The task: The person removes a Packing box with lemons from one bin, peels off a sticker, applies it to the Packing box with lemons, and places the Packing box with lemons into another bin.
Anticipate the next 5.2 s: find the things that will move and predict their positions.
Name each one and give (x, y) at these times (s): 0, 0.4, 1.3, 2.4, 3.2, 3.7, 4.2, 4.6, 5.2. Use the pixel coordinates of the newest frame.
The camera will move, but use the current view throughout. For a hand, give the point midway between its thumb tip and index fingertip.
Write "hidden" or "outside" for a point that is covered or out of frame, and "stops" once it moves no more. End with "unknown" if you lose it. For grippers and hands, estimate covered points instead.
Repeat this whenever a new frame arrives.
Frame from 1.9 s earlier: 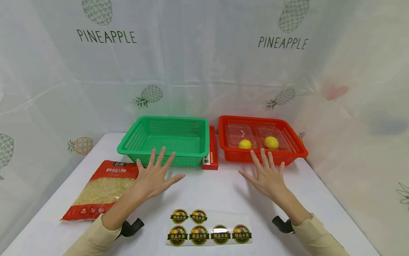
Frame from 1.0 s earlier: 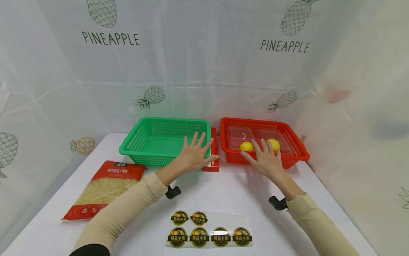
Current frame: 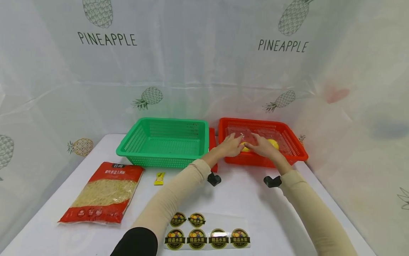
clear plastic box with a lemon: (242, 139) (243, 140) (243, 139) (243, 133) (234, 127) (230, 133) (227, 140) (225, 146) (218, 155)
left hand: (246, 141) (242, 141) (240, 148) (240, 129) (226, 122) (218, 127) (212, 135) (209, 145) (196, 150)
right hand: (250, 139) (249, 138) (247, 141) (248, 133) (248, 129) (248, 124) (248, 126) (244, 131) (241, 142)

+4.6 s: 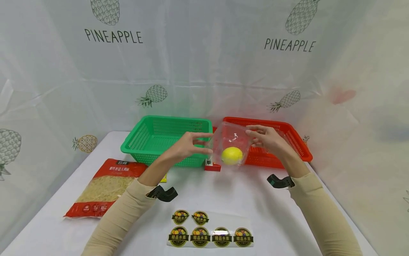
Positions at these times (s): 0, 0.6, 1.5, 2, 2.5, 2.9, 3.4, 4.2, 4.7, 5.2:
clear plastic box with a lemon: (230, 146) (224, 154) (219, 167) (216, 176) (214, 180) stops
left hand: (214, 144) (201, 149) (194, 159) (192, 164) (190, 166) (189, 169) (191, 169) (190, 170) (189, 171) (182, 185)
right hand: (249, 131) (246, 142) (247, 163) (244, 169) (237, 172) (234, 174) (234, 175) (234, 174) (234, 173) (229, 183)

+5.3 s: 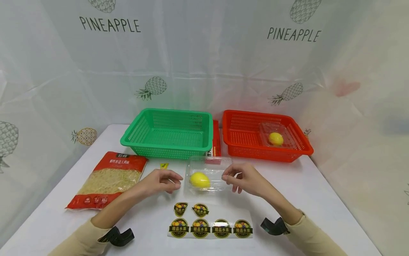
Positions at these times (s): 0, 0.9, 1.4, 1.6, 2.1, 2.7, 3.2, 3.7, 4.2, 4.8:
round black and gold fruit sticker: (181, 208) (181, 210) (181, 212) (181, 212) (181, 211) (183, 201) (193, 186) (203, 173) (208, 169) (212, 164)
left hand: (180, 186) (178, 207) (178, 209) (178, 210) (177, 209) (179, 199) (186, 185) (199, 171) (205, 166) (208, 164)
right hand: (224, 183) (189, 214) (189, 217) (188, 220) (188, 218) (190, 210) (199, 193) (213, 174) (214, 171) (218, 165)

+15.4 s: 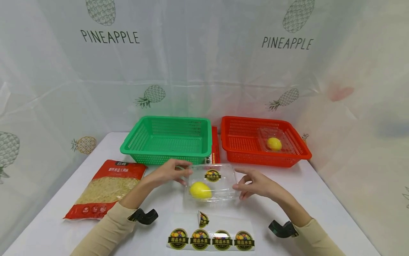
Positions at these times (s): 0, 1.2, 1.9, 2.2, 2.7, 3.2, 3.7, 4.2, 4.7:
clear plastic box with a lemon: (212, 183) (212, 162) (203, 150) (200, 145) (193, 136) (189, 131) (189, 131) (190, 132) (190, 135)
round black and gold fruit sticker: (213, 176) (211, 154) (203, 141) (199, 136) (192, 126) (187, 121) (188, 121) (189, 123) (190, 126)
left hand: (192, 170) (189, 150) (181, 143) (178, 139) (172, 133) (171, 129) (173, 128) (174, 129) (178, 134)
right hand: (236, 181) (239, 156) (229, 139) (227, 133) (220, 130) (206, 132) (204, 133) (203, 135) (204, 137)

